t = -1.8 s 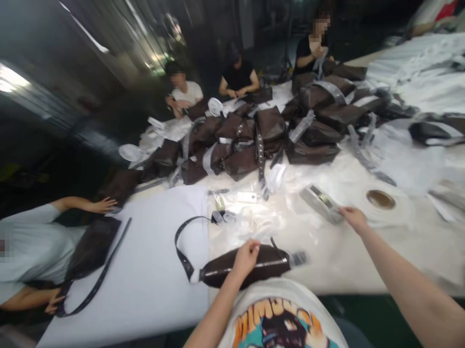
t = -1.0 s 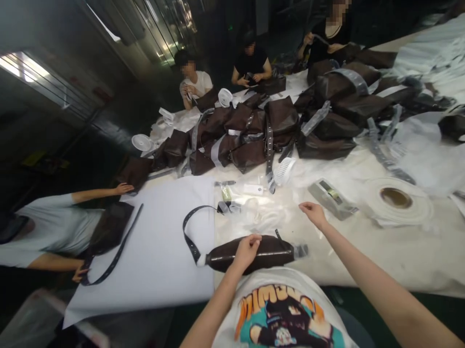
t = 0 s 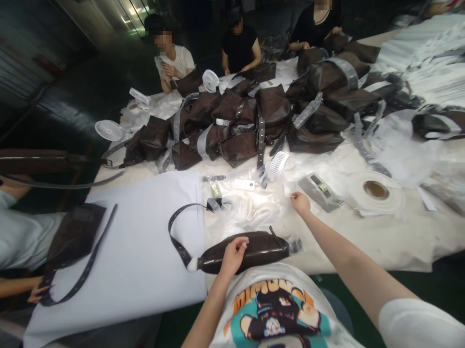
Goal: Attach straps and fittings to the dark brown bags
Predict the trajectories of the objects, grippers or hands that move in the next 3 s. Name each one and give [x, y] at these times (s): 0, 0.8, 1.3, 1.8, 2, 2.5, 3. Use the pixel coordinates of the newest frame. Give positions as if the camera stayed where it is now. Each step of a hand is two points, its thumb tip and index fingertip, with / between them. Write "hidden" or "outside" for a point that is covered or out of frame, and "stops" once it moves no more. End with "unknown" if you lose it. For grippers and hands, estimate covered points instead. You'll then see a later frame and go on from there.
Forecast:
left hand: [245, 243]/[249, 240] [245, 244]/[249, 241] [244, 244]/[248, 239] [219, 234]/[221, 231] [222, 230]/[217, 224] [221, 237]/[221, 234] [226, 235]/[229, 227]
right hand: [293, 197]/[292, 195] [276, 204]/[276, 206] [280, 203]/[279, 199] [280, 220]/[280, 223] [285, 222]/[285, 224] [294, 225]/[294, 226] [295, 220]/[292, 223]

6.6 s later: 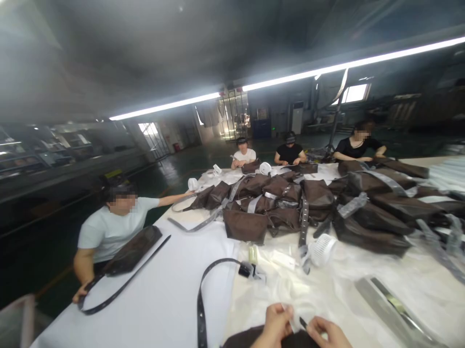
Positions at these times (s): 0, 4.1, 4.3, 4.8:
dark brown bag with black studded strap: [265, 341] [273, 337] outside [280, 347]
small clear plastic wrap piece: [292, 317] [315, 329] [322, 332] [327, 329]
left hand: [297, 309]/[293, 315] [328, 344]/[320, 338] [336, 345]/[325, 342] [331, 335]/[320, 323]

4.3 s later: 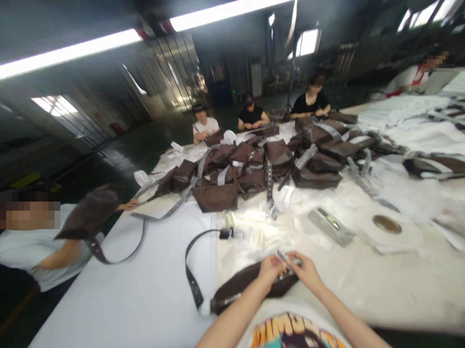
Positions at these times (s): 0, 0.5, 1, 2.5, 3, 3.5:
dark brown bag with black studded strap: [253, 285] [256, 278] [254, 279] [261, 268] [261, 272] [257, 278]
left hand: [292, 263]/[285, 263] [288, 257]/[281, 252] [290, 253]/[287, 254] [289, 250]/[286, 253] [292, 254]/[289, 258] [288, 257]/[288, 260]

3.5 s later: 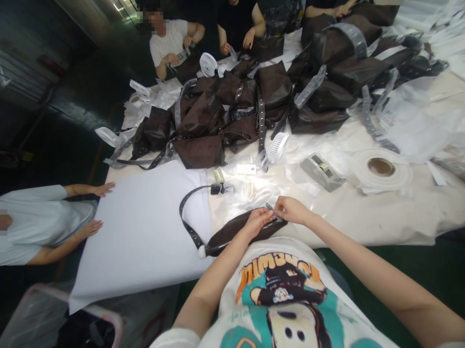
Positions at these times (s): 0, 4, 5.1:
dark brown bag with plastic-wrapped strap: [199, 152] [203, 160] [249, 234]
left hand: [273, 212]/[273, 214] [224, 224]/[226, 218] [235, 252]/[237, 240]
right hand: [277, 211]/[278, 213] [210, 152]/[215, 150] [277, 228]/[281, 230]

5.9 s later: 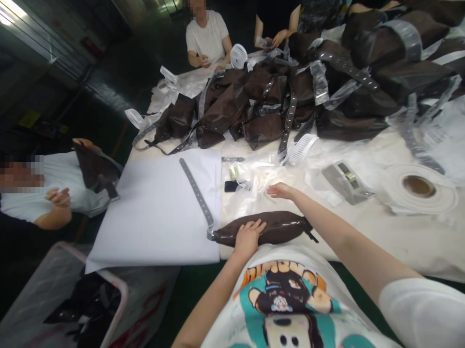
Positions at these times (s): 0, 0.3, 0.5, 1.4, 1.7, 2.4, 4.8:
dark brown bag with plastic-wrapped strap: [262, 229] [260, 228] [257, 226] [254, 222] [258, 222] [261, 218] hidden
left hand: [259, 233]/[267, 224] [260, 236]/[263, 219] [259, 232]/[262, 219] [260, 226]/[263, 222] [261, 224]/[262, 221] [265, 219]/[269, 216] unknown
right hand: [268, 189]/[269, 190] [299, 196]/[297, 194] [333, 211]/[331, 210] [324, 198]/[322, 198] [362, 196]/[358, 195] [410, 178]/[405, 177] unknown

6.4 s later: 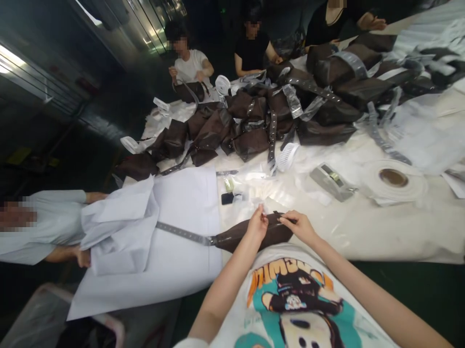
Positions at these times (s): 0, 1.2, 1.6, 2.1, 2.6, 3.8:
small clear plastic wrap piece: [263, 211] [269, 213] [272, 213] [280, 211] [284, 212] [277, 212]
left hand: [263, 203]/[263, 208] [265, 205]/[266, 208] [270, 206]/[270, 210] [291, 220]/[287, 219] [289, 218]/[284, 215] [283, 213]/[278, 214]
right hand: [280, 219]/[279, 221] [281, 217]/[276, 214] [281, 216]/[277, 214] [291, 216]/[288, 207] [289, 215]/[289, 217] [305, 204]/[303, 201]

